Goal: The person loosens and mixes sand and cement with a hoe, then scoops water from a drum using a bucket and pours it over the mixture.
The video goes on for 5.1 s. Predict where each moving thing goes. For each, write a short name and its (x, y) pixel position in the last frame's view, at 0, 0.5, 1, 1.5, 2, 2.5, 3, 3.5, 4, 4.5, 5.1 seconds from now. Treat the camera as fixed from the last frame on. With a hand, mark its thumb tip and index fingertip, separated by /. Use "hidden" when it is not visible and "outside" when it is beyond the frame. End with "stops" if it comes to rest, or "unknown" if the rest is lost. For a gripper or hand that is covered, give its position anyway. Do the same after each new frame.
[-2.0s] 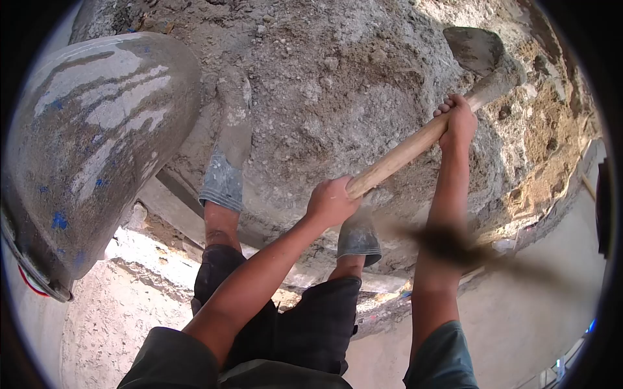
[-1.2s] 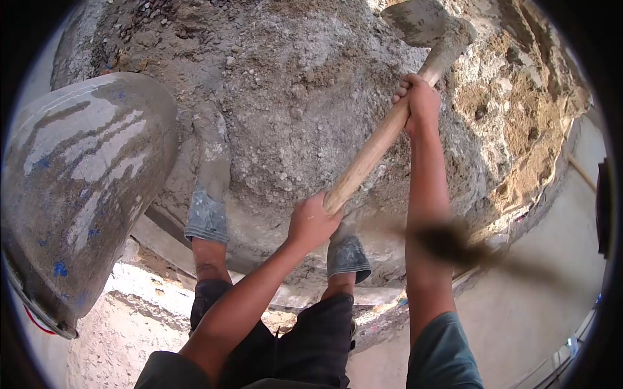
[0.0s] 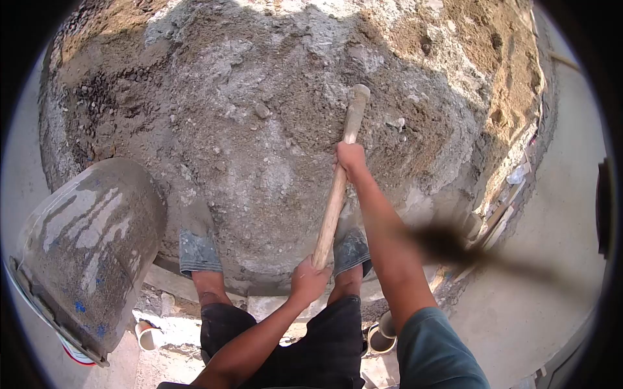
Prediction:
hoe with wooden handle: (342, 170) (345, 180) (345, 181) (344, 205) (386, 227) (395, 85) (413, 161) (351, 163) (388, 206) (427, 153) (467, 154)
left hand: (328, 267)/(319, 263) (349, 276)/(342, 276) (350, 271)/(345, 274) (339, 276)/(332, 270) (360, 295)/(353, 289) (406, 165)/(397, 163) (440, 264)/(430, 256) (385, 226)/(378, 227) (422, 295)/(416, 295) (448, 209)/(447, 212) (453, 257)/(448, 251)
right hand: (338, 147)/(337, 151) (337, 160)/(337, 165) (336, 156)/(335, 160) (335, 183)/(336, 184) (362, 254)/(368, 251) (378, 93)/(382, 95) (419, 232)/(421, 224) (341, 172)/(342, 172) (390, 257)/(395, 250) (419, 161)/(421, 173) (471, 191)/(468, 184)

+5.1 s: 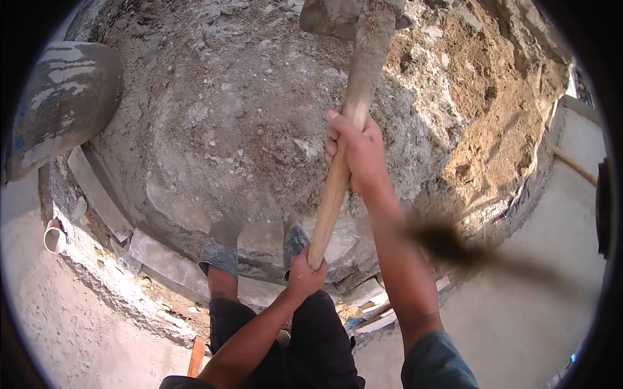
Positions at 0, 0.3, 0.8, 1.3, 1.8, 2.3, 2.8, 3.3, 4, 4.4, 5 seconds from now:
hoe with wooden handle: (358, 102) (395, 76) (354, 214) (347, 248) (353, 215) (430, 153) (464, 180) (454, 192) (448, 168) (444, 225) (492, 313)
left hand: (323, 258)/(320, 248) (382, 180)/(377, 182) (309, 299)/(305, 287) (264, 293)/(262, 281) (284, 287)/(277, 279) (425, 218)/(419, 219) (431, 266)/(426, 257) (438, 261)/(430, 256) (436, 231)/(427, 225) (396, 305)/(389, 298) (422, 360)/(410, 345)
right hand: (330, 115)/(336, 118) (386, 70)/(382, 84) (337, 232)/(331, 238) (287, 268)/(291, 271) (302, 262)/(305, 260) (416, 153)/(412, 156) (451, 214)/(452, 212) (441, 202)/(442, 203) (433, 164)/(433, 166) (419, 260)/(420, 259) (514, 278)/(512, 281)

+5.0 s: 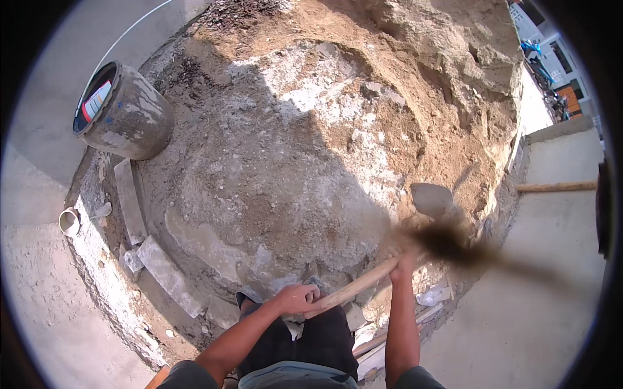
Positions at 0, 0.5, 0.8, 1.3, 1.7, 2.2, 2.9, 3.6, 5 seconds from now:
hoe with wooden handle: (385, 267) (360, 327) (305, 377) (342, 356) (384, 350) (382, 348) (522, 271) (557, 178) (375, 28)
left hand: (322, 302)/(314, 292) (178, 285)/(178, 288) (168, 289)/(167, 290) (273, 251)/(268, 250) (330, 249)/(321, 246) (421, 210)/(415, 207) (510, 170)/(504, 167) (493, 242)/(493, 248) (408, 46)/(408, 45)
right hand: (402, 241)/(402, 244) (353, 351)/(357, 352) outside (318, 373)/(320, 377) (358, 365)/(356, 369) (373, 348)/(371, 353) (515, 284)/(515, 287) (539, 193)/(541, 194) (384, 33)/(384, 38)

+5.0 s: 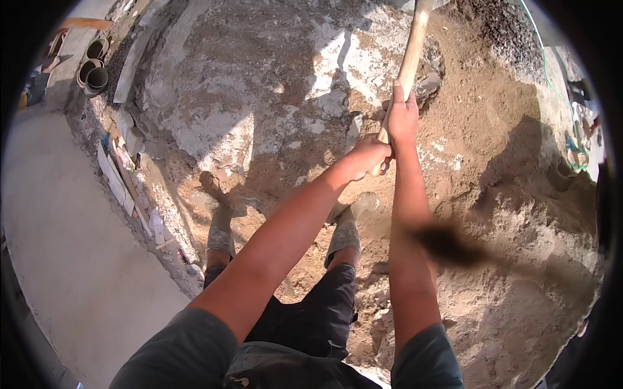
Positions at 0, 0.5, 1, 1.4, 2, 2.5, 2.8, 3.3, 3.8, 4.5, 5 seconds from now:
hoe with wooden handle: (409, 68) (327, 146) (263, 162) (239, 199) (258, 111) (321, 131) (264, 148) (192, 184) (259, 104) (370, 96) (336, 148)
left hand: (393, 153)/(394, 153) (313, 186)/(309, 189) (246, 222)/(246, 225) (240, 263)/(239, 261) (282, 181)/(279, 176) (308, 181)/(302, 185) (244, 207)/(245, 212) (175, 242)/(175, 238) (243, 195)/(242, 192) (351, 143)/(346, 147) (296, 219)/(293, 211)
right hand: (397, 82)/(393, 93) (338, 128)/(337, 131) (275, 135)/(279, 137) (229, 190)/(231, 189) (226, 101)/(231, 95) (325, 135)/(325, 134) (277, 122)/(281, 125) (185, 172)/(187, 174) (224, 105)/(228, 107) (367, 96)/(362, 108) (335, 145)/(334, 148)

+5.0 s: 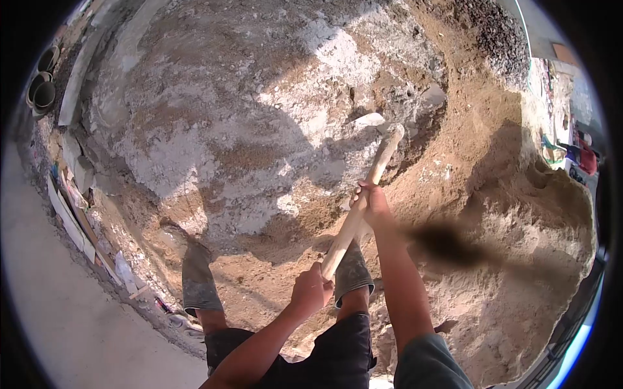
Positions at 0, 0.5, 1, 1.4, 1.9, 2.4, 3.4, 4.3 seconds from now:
hoe with wooden handle: (368, 190) (437, 110) (393, 137) (371, 124) (326, 206) (312, 190) (343, 154) (171, 242)
left hand: (331, 284)/(322, 274) (371, 191)/(365, 179) (329, 238)/(326, 226) (343, 184)/(337, 180) (298, 322)/(293, 316) (282, 304)/(272, 295) (311, 244)/(302, 242) (156, 317)/(152, 310)
right hand: (362, 183)/(359, 187) (426, 101)/(426, 103) (373, 142)/(371, 142) (368, 109)/(365, 110) (309, 222)/(314, 220) (290, 199)/(295, 202) (339, 150)/(337, 150) (160, 231)/(165, 227)

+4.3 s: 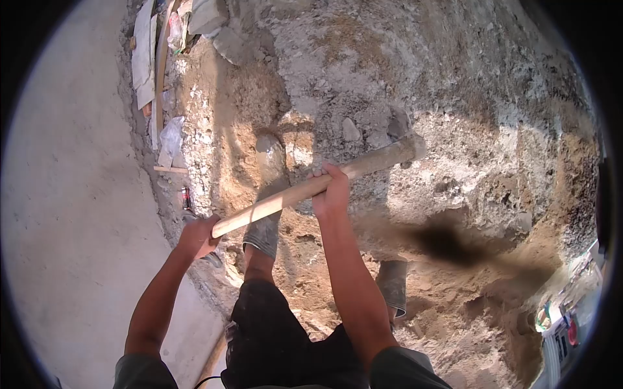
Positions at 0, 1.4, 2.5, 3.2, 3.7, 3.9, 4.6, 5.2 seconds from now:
hoe with wooden handle: (323, 182) (385, 292) (356, 254) (491, 320) (409, 382) hidden hidden hidden
left hand: (220, 237)/(219, 226) (307, 332)/(304, 327) (259, 302)/(259, 292) (366, 373)/(355, 370) outside outside (278, 361)/(274, 355) (286, 367)/(284, 362)
right hand: (326, 164)/(332, 164) (364, 311)/(369, 308) (340, 248)/(343, 248) (471, 338)/(474, 336) (404, 379)/(402, 379) (408, 382)/(406, 381) outside outside

